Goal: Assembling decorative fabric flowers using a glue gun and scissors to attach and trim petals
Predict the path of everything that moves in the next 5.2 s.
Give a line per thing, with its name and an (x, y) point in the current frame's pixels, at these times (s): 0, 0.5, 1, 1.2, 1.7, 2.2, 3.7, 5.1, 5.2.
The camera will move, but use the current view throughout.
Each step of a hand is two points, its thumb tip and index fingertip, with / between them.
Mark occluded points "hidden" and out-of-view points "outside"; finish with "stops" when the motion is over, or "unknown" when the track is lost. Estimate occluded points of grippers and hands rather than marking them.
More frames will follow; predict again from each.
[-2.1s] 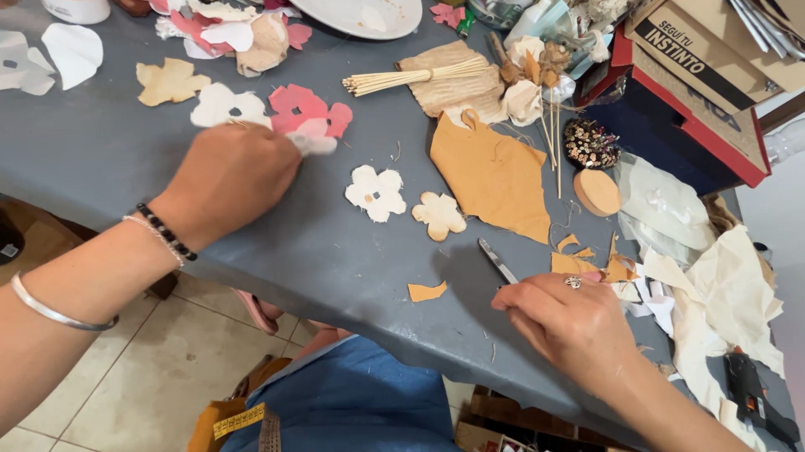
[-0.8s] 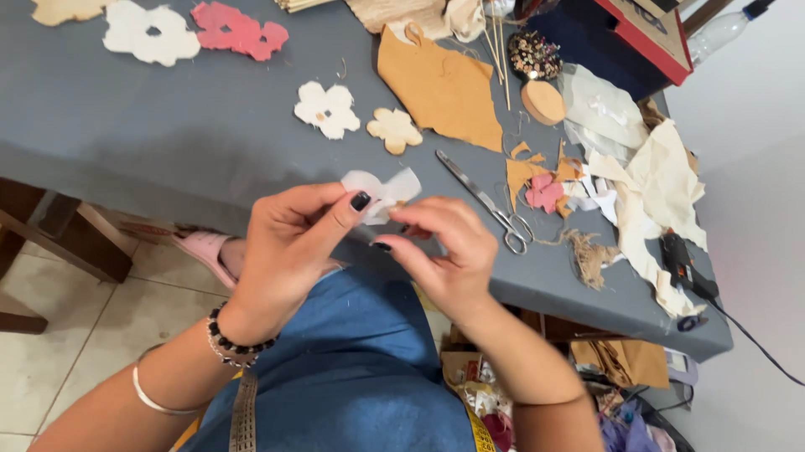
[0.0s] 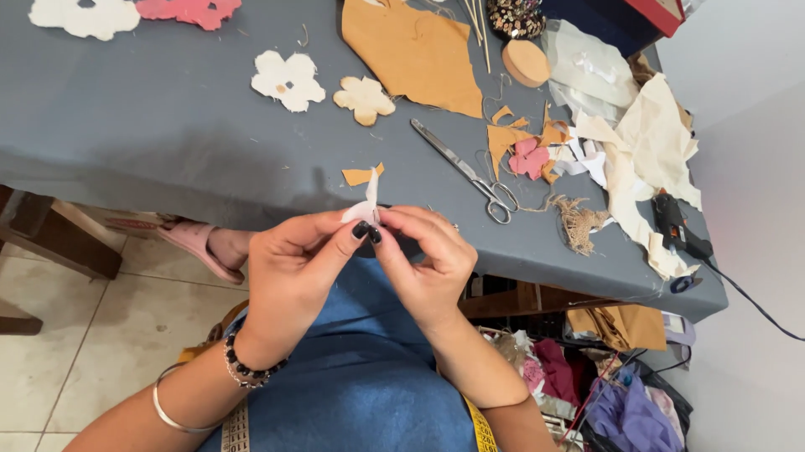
sheer white fabric flower: (366, 205) (374, 214) (360, 229) (355, 233) (358, 236) (345, 260) (356, 249) (208, 130) (208, 130)
left hand: (360, 226)/(358, 214) (349, 225)/(348, 205) (367, 247)/(361, 201) (359, 240)/(354, 201) (356, 247)/(354, 210) (341, 262)/(335, 232) (278, 278)/(311, 262) (349, 301)/(353, 268) (328, 302)/(339, 285)
right hand: (373, 226)/(380, 214) (404, 217)/(402, 216) (396, 238)/(393, 243) (427, 223)/(406, 234) (394, 244)/(396, 245) (446, 236)/(425, 269) (388, 245)/(381, 255) (346, 281)/(341, 300) (344, 286)/(343, 308)

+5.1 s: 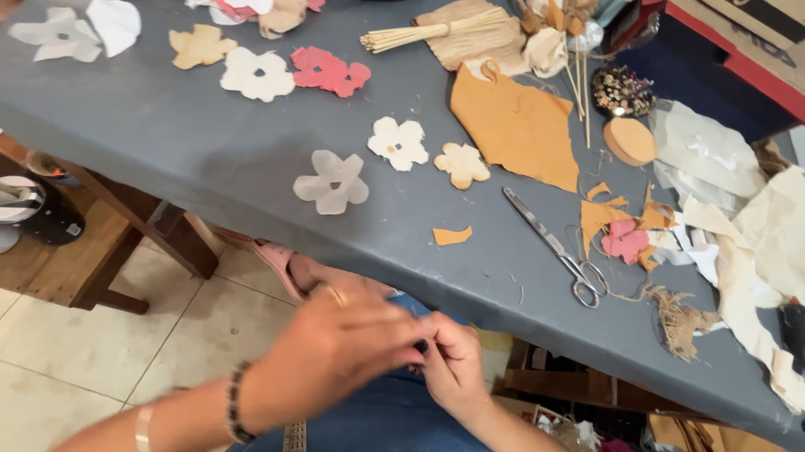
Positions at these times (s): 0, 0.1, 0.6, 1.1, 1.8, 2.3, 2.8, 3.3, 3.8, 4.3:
larger tan fabric flower: (201, 46) (201, 46) (201, 46) (201, 46) (160, 4) (434, 308) (455, 328) (451, 342) stops
left hand: (424, 358)/(433, 327) (405, 355)/(418, 341) (360, 372)/(376, 366) (256, 280)/(256, 286) (143, 9)/outside (401, 319)/(431, 272) (433, 321)/(435, 295) (452, 344)/(441, 283) (436, 343)/(448, 350) (421, 353)/(462, 338)
right hand: (421, 335)/(411, 352) (417, 339)/(411, 360) (402, 315)/(396, 345) (391, 361)/(379, 360) (369, 362)/(365, 360) (439, 310)/(452, 293) (473, 327)/(486, 305) (470, 338)/(487, 305) (476, 334)/(499, 305) (488, 338)/(504, 311)

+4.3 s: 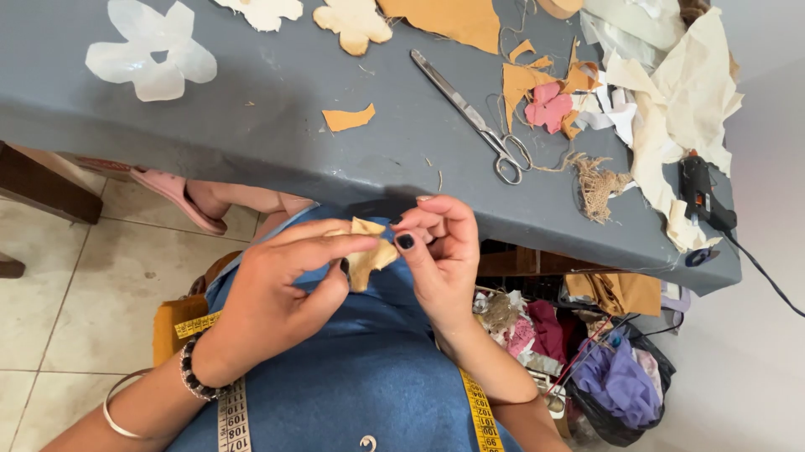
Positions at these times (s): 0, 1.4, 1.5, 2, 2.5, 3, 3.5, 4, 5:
larger tan fabric flower: (365, 251) (364, 241) (361, 246) (371, 237) (372, 234) (364, 240) (366, 241) (364, 237) (358, 248)
left hand: (331, 268)/(375, 243) (347, 265)/(365, 242) (357, 264)/(357, 246) (346, 259)/(368, 227) (359, 270)/(368, 231) (356, 261)/(353, 250) (351, 264)/(359, 263) (353, 261)/(371, 223) (350, 264)/(358, 209)
right hand: (407, 238)/(423, 206) (395, 230)/(387, 220) (389, 236)/(383, 225) (405, 239)/(394, 212) (377, 247)/(387, 232) (384, 245)/(379, 241) (395, 238)/(386, 237) (376, 241)/(391, 234) (400, 272)/(407, 252)

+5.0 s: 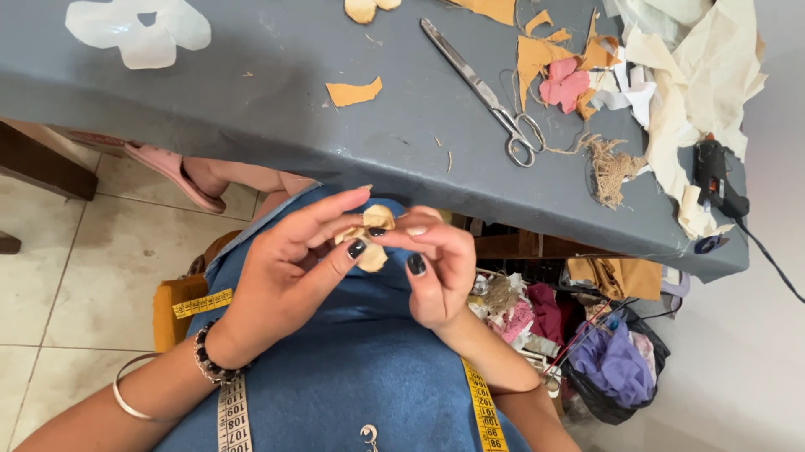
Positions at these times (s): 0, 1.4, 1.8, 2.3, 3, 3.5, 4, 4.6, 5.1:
larger tan fabric flower: (369, 237) (361, 246) (360, 250) (363, 245) (357, 244) (361, 255) (388, 219) (452, 110) (487, 120)
metal scissors: (485, 94) (485, 94) (485, 94) (485, 94) (485, 94) (485, 94) (496, 97) (529, 82) (563, 206)
left hand: (357, 251)/(366, 194) (366, 254)/(367, 232) (357, 250)/(369, 234) (366, 258)/(377, 230) (354, 253)/(360, 229) (380, 278)/(381, 225) (392, 220)/(410, 213) (462, 115)/(470, 98) (500, 124)/(508, 115)
right hand: (409, 260)/(416, 240) (386, 239)/(395, 231) (376, 268)/(380, 265) (382, 274)/(381, 275) (367, 257)/(375, 230) (387, 252)/(383, 241) (518, 162)/(509, 135) (557, 153)/(555, 121) (529, 256)/(539, 183)

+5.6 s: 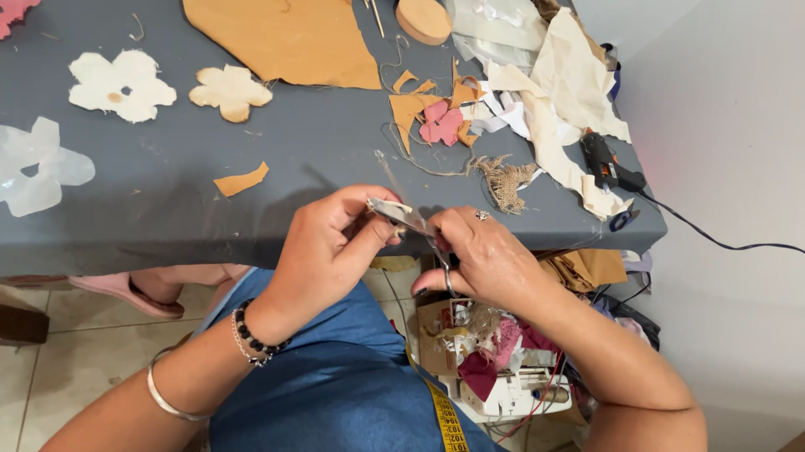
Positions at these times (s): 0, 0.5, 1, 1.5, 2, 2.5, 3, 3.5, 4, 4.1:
larger tan fabric flower: (390, 215) (392, 219) (397, 226) (370, 239) (324, 256) (318, 262) (330, 253) (301, 262) (254, 286) (233, 276)
metal scissors: (421, 226) (428, 234) (427, 239) (448, 164) (441, 172) stops
left hand: (391, 219)/(401, 210) (405, 217)/(410, 224) (404, 224)/(408, 237) (375, 263)/(379, 209) (314, 275)/(332, 234) (294, 276)/(320, 276) (298, 286)/(310, 263) (262, 269)/(279, 255) (229, 292)/(234, 279) (220, 276)/(228, 269)
right hand: (415, 288)/(432, 231) (422, 285)/(440, 246) (422, 290)/(441, 249) (487, 205)/(480, 168) (337, 278)/(335, 250) (364, 232)/(358, 228) (325, 276)/(337, 259) (329, 274)/(329, 267) (279, 327)/(284, 235) (246, 282)/(244, 218)

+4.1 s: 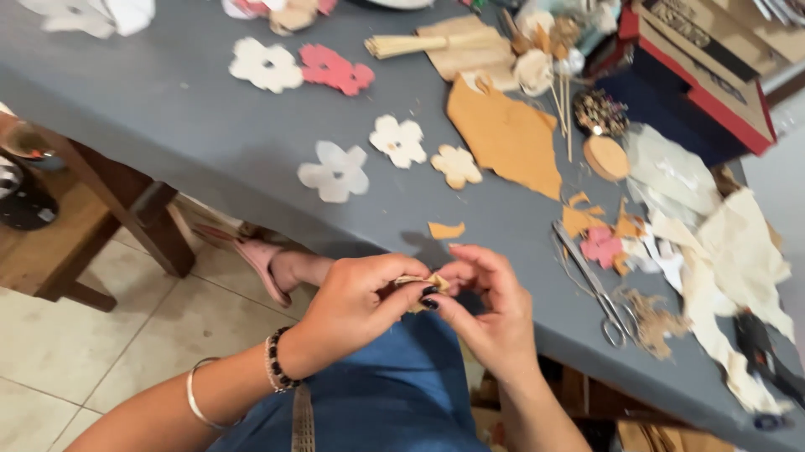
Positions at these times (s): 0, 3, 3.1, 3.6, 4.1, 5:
larger tan fabric flower: (424, 290) (391, 221) stops
small beige fabric flower: (457, 166) (457, 166) (457, 166) (457, 166) (457, 166) (499, 214)
white fabric flower with brown spot: (399, 141) (399, 141) (399, 141) (420, 95) (407, 93) (377, 88)
left hand: (424, 286)/(429, 283) (374, 76)/(374, 83) (380, 94)/(378, 95) (381, 87)/(386, 85) unknown
right hand: (435, 299)/(457, 252) (495, 271)/(494, 268) (496, 272)/(495, 268) (495, 273)/(496, 267) (493, 269)/(493, 262) (530, 288)/(545, 253)

